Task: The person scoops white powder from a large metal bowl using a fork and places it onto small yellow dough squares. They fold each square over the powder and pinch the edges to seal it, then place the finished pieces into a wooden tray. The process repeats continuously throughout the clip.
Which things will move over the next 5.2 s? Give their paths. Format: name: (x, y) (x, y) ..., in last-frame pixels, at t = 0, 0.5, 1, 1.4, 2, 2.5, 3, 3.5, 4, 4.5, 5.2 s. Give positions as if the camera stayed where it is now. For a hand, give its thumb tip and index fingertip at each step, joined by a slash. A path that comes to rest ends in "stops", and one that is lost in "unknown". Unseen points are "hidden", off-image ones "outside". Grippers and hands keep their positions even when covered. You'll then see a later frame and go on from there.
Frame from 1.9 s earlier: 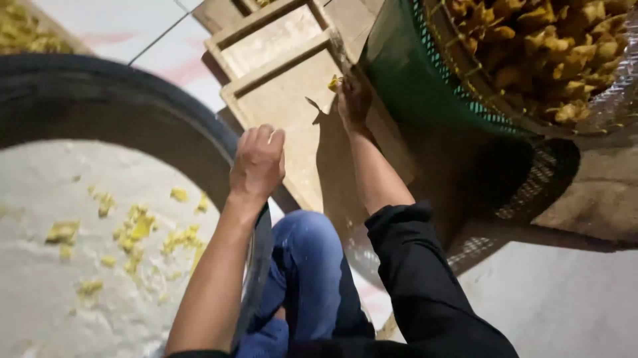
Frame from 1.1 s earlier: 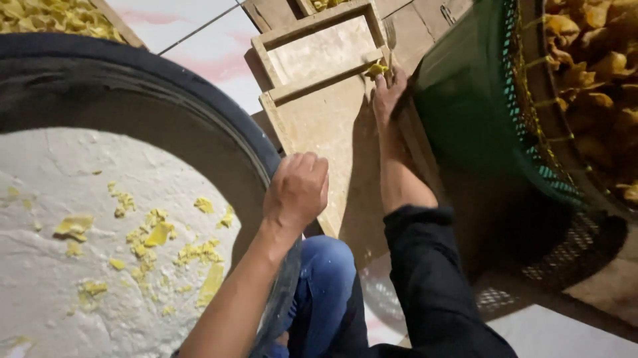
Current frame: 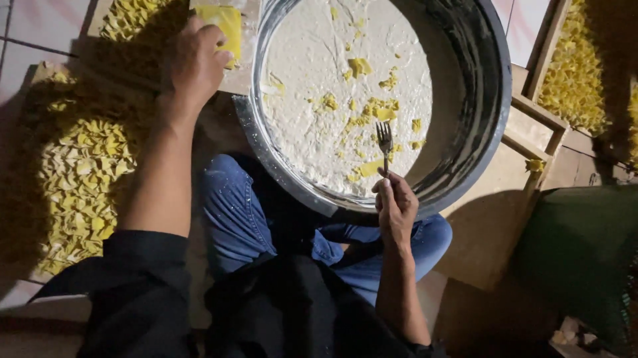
metal fork: (386, 154) (384, 154) (372, 184) (362, 187) (372, 185) (359, 163) (377, 171) (360, 174) (377, 174) (381, 176) (379, 182)
yellow dough square: (219, 30) (202, 25) (314, 131) (325, 142) (314, 137) (334, 136) (343, 144) (342, 145) (345, 158) (329, 159) (344, 178)
left hand: (229, 54)/(219, 42) (184, 17)/(183, 18) (310, 121)/(311, 115) (319, 127)/(319, 131) (302, 121)/(306, 127) (305, 123)/(323, 125) (326, 128)/(340, 134) (321, 130)/(334, 128) (341, 135)/(347, 148) (329, 129)/(334, 148) (334, 154)/(342, 163)
right hand: (386, 181)/(381, 169) (385, 181)/(381, 167) (403, 196)/(380, 188) (385, 198)/(379, 202) (389, 199)/(380, 199) (376, 198)/(376, 181) (397, 205)/(383, 182) (379, 200)/(370, 187) (408, 192)/(397, 186) (405, 197)/(396, 189) (353, 187)/(359, 185)

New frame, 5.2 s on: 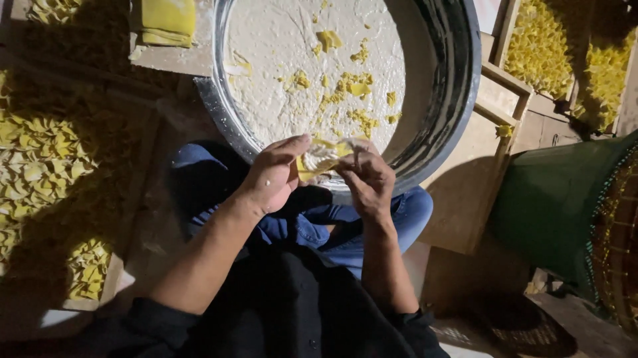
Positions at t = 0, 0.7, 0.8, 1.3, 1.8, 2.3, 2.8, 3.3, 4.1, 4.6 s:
metal fork: (357, 159) (374, 154) (369, 156) (378, 156) (335, 155) (335, 153) (346, 137) (348, 136) (363, 141) (371, 150)
yellow dough square: (321, 158) (340, 156) (336, 160) (335, 167) (329, 170) (323, 168) (327, 164) (330, 170) (333, 167) (337, 173)
left hand: (309, 134)/(318, 143) (332, 168)/(330, 159) (333, 168)/(332, 160) (332, 170)/(329, 170) (323, 170)/(319, 156) (320, 174)/(328, 154) (324, 171)/(333, 148) (321, 170)/(328, 169) (323, 170)/(326, 168) (324, 172)/(328, 174)
right hand: (331, 166)/(337, 164) (344, 164)/(349, 156) (340, 167)/(345, 158) (335, 171)/(347, 156) (322, 174)/(325, 170) (316, 171)/(322, 172) (331, 172)/(345, 151) (337, 171)/(351, 148) (353, 165)/(346, 162) (347, 172)/(352, 158)

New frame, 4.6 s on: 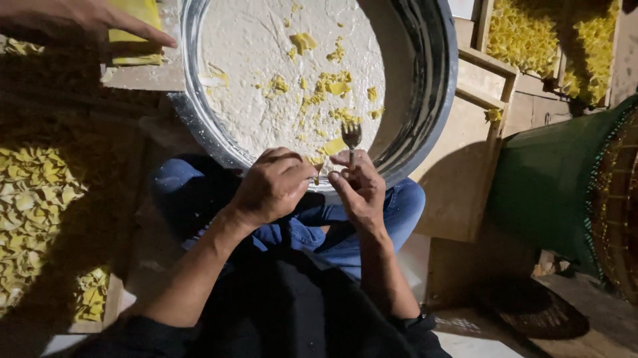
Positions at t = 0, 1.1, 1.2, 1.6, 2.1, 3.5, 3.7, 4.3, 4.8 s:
metal fork: (352, 147) (478, 150) (496, 157) (478, 163) (492, 121) (340, 130) (328, 132) (317, 136) (313, 133)
yellow dough square: (317, 173) (440, 159) (458, 161) (453, 167) (477, 124) (479, 116) stops
left hand: (308, 173)/(312, 175) (324, 176)/(324, 151) (348, 184)/(354, 162) (428, 152)/(434, 146) (447, 135)/(444, 138) (250, 121)/(257, 117) (178, 93)/(182, 88) (143, 63)/(152, 61) (203, 89)/(156, 55)
right hand: (330, 172)/(334, 157) (441, 166)/(448, 164) (460, 168)/(464, 167) (453, 170)/(460, 170) (478, 126)/(481, 124) (341, 157)/(335, 150) (334, 156)/(330, 147) (326, 159)/(327, 152) (326, 155)/(325, 150)

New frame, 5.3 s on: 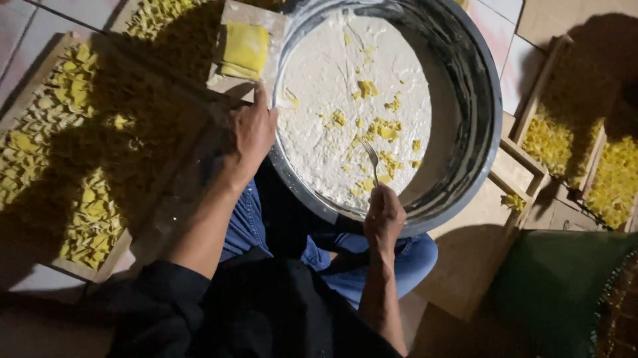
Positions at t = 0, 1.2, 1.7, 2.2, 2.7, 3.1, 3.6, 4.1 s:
metal fork: (375, 167) (372, 165) (292, 52) (285, 41) (292, 54) (360, 163) (447, 180) (365, 205)
yellow dough square: (245, 49) (247, 56) (249, 51) (244, 45) (187, 24) (288, 124) (315, 148) (327, 152)
left hand: (276, 111)/(264, 82) (249, 67)/(248, 66) (257, 72)/(255, 72) (255, 72)/(252, 75) (145, 2)/(164, 3) (292, 114)/(294, 121) (314, 144)/(314, 139) (327, 156)/(323, 150)
right hand: (378, 191)/(375, 189) (371, 187)/(367, 183) (268, 68)/(274, 72) (249, 70)/(262, 69) (283, 74)/(282, 72) (370, 199)/(368, 175) (426, 255)/(443, 190) (370, 210)/(373, 213)

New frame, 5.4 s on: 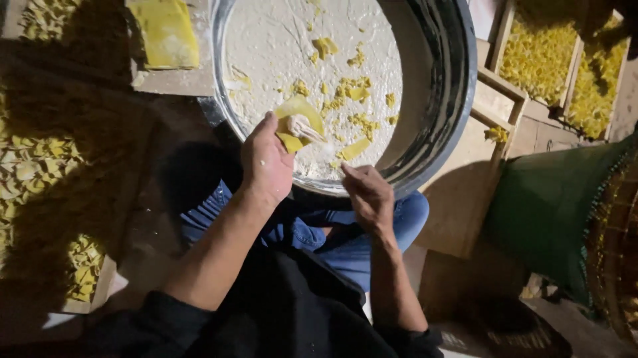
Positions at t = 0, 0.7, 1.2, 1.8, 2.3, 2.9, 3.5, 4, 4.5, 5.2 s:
metal fork: (327, 151) (327, 166) (327, 156) (343, 162) (373, 145) (371, 152) (370, 160) (374, 144) (349, 138) (328, 142)
yellow dough square: (298, 123) (307, 138) (300, 133) (305, 151) (294, 154) (331, 161) (336, 169) (332, 174) (165, 120) hidden
left hand: (269, 108)/(289, 109) (290, 121)/(307, 126) (278, 118)/(293, 114) (307, 127)/(311, 138) (296, 126)/(302, 139) (317, 160)/(328, 146) (330, 172)/(332, 171) (321, 174)/(338, 156) (164, 130)/(162, 127) (134, 107)/(126, 114)
right hand: (344, 182)/(342, 167) (338, 185)/(333, 176) (350, 183)/(344, 170) (373, 177)/(365, 173) (390, 170)/(384, 166) (340, 169)/(352, 160) (335, 175)/(343, 168) (337, 174)/(357, 157) (335, 167)/(343, 154) (322, 169)/(324, 156)

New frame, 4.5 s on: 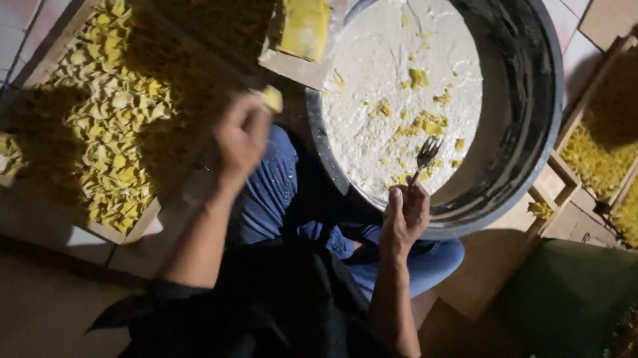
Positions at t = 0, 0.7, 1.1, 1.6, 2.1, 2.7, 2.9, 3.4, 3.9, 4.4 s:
metal fork: (421, 167) (397, 165) (390, 160) (386, 158) (404, 154) (387, 191) (385, 190) (389, 175) (387, 175) (377, 175)
yellow dough square: (304, 27) (304, 27) (304, 27) (301, 22) (275, 28) (343, 138) (347, 138) (350, 141) (376, 149) (371, 149)
left hand: (264, 107)/(264, 104) (220, 76)/(207, 79) (270, 68)/(274, 54) (301, 52)/(296, 67) (246, 17)/(268, 10) (336, 120)/(334, 132) (340, 119)/(340, 128) (338, 124)/(342, 128) (365, 144)/(369, 157) (359, 137)/(368, 147)
right hand: (398, 190)/(409, 181) (382, 187)/(388, 176) (377, 190)/(384, 173) (377, 183)/(380, 175) (398, 179)/(399, 166) (407, 200)/(394, 199) (399, 202)/(396, 207) (403, 204)/(397, 192) (399, 203)/(398, 189) (390, 198)/(383, 187)

